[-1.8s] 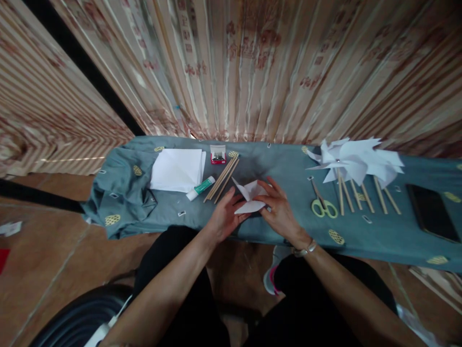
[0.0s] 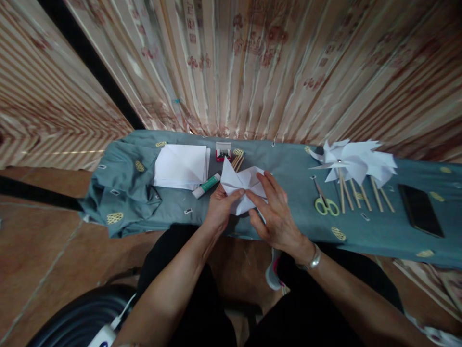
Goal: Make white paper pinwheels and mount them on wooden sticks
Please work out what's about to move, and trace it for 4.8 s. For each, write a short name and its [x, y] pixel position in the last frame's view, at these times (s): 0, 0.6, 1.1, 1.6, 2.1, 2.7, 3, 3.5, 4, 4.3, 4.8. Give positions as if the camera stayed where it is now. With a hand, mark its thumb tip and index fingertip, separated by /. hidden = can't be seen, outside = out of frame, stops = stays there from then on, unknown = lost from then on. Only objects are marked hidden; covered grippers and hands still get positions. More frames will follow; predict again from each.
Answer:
white paper pinwheel: [243, 189] [245, 188] [243, 185] [247, 185] [248, 186] [249, 187] [249, 186] [246, 185] [246, 186] [245, 188] [235, 202]
left hand: [248, 190]/[243, 184] [247, 189]/[242, 184] [243, 184]/[238, 180] [249, 187]/[244, 182] [250, 189]/[245, 184] [252, 191]/[248, 184] [252, 190]/[247, 184] [246, 187]/[242, 183] [247, 188]/[241, 184] [247, 190]/[240, 184] [236, 204]/[228, 198]
right hand: [253, 211]/[243, 190] [251, 208]/[243, 190] [268, 199]/[255, 186] [257, 204]/[252, 202] [256, 195]/[251, 192] [254, 194]/[251, 188] [253, 193]/[251, 189] [265, 184]/[268, 174] [271, 180]/[275, 168] [270, 177]/[275, 164] [265, 163]/[261, 160]

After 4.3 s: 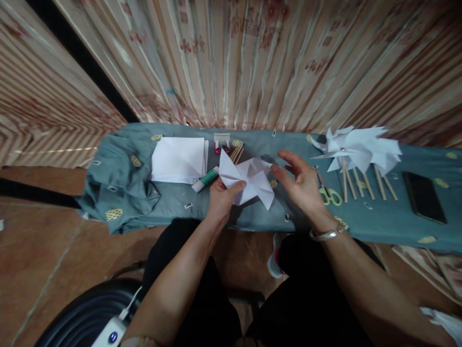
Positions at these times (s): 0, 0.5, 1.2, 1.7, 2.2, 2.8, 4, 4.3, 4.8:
white paper pinwheel: [245, 180] [236, 195] [176, 164] [169, 161] [164, 161] stops
left hand: [247, 183]/[240, 177] [237, 197]/[228, 191] [174, 167]/[167, 163] [168, 163]/[164, 159] [164, 163]/[157, 159] [160, 162]/[156, 160] [163, 160]/[159, 157] stops
right hand: [271, 168]/[275, 155] [266, 154]/[261, 151] [222, 151]/[222, 154] [217, 148]/[223, 142] [218, 147]/[223, 142] [220, 147]/[223, 142] [218, 144]/[221, 145] stops

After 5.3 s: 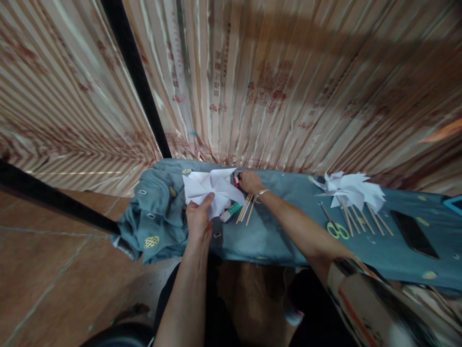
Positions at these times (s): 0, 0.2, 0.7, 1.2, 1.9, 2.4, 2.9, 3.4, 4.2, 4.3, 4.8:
white paper pinwheel: [213, 192] [214, 192] [214, 191] [214, 191] [245, 194] [269, 195] [271, 197] stops
left hand: [217, 192]/[207, 189] [218, 192]/[207, 189] [218, 193]/[208, 189] [217, 193]/[207, 189] [249, 195]/[239, 190] [274, 197]/[264, 193] [275, 199]/[265, 195] [276, 199]/[269, 197] stops
right hand: [241, 179]/[241, 179] [241, 179]/[241, 180] [240, 182]/[240, 179] [241, 179]/[240, 180] [291, 219]/[289, 223] [302, 219]/[295, 215] [294, 222]/[287, 220] [296, 222]/[289, 221] [295, 226]/[291, 226] [295, 226]/[291, 226] [295, 226]/[290, 223]

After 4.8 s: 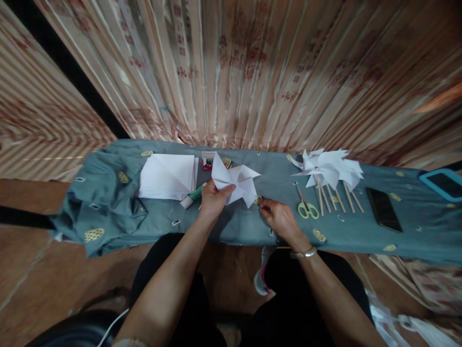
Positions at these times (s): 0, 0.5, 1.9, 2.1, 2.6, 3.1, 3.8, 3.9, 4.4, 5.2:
white paper pinwheel: [235, 183] [235, 183] [247, 193] [247, 194] [247, 194] [247, 195] [248, 196] [247, 195] stops
small metal thumbtack: [260, 205] [260, 205] [249, 199] [249, 200] [249, 200] [249, 201] [249, 201] [249, 200] [246, 197] [245, 196]
left hand: [236, 186]/[230, 183] [235, 186]/[229, 184] [249, 200]/[247, 194] [248, 199]/[247, 197] [247, 200]/[247, 196] [246, 201]/[248, 197] [247, 202]/[248, 197] [246, 201]/[247, 196] [244, 199]/[244, 196] [244, 197]/[243, 193]
right hand: [263, 210]/[258, 207] [265, 210]/[261, 211] [252, 202]/[252, 202] [252, 202]/[252, 202] [252, 202]/[251, 203] [250, 203]/[252, 203] [250, 202]/[252, 202] [250, 201]/[253, 200] [248, 198]/[268, 176] [246, 196]/[260, 176]

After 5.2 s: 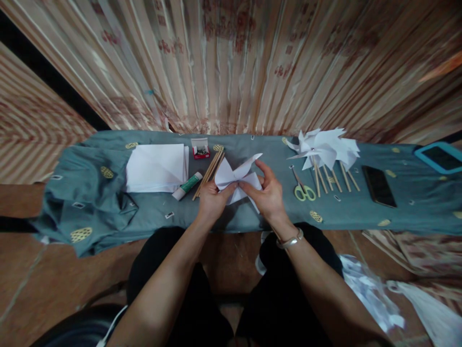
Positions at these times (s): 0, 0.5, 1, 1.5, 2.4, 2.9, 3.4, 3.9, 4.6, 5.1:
left hand: [237, 183]/[236, 180] [237, 184]/[233, 185] [237, 186]/[232, 186] [236, 186]/[231, 189] [236, 185]/[232, 184] [235, 185]/[230, 183] [234, 185]/[230, 184] [232, 185]/[229, 183] [235, 188]/[232, 185] [242, 192]/[237, 188]
right hand: [239, 182]/[253, 161] [239, 183]/[251, 163] [239, 184]/[250, 166] [239, 185]/[247, 170] [239, 185]/[245, 171] [236, 185]/[243, 169] [235, 185]/[241, 171] [235, 184]/[242, 170] [236, 186]/[242, 173] [245, 187]/[250, 174]

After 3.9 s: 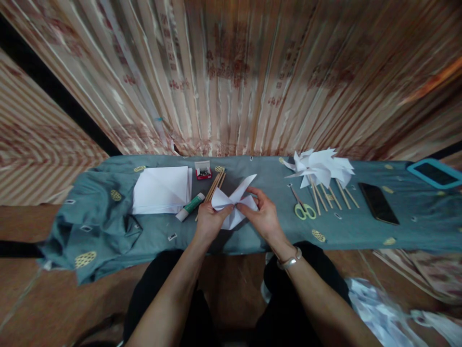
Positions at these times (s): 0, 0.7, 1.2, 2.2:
white paper pinwheel: [235, 203] [236, 205] [243, 207] [279, 226]
small metal thumbtack: [235, 205] [237, 207] [244, 209] hidden
left hand: [234, 206]/[232, 204] [237, 209]/[234, 205] [244, 213]/[239, 209] [243, 197]/[244, 193]
right hand: [237, 205]/[243, 190] [238, 207]/[243, 194] [247, 208]/[251, 195] [284, 228]/[288, 205]

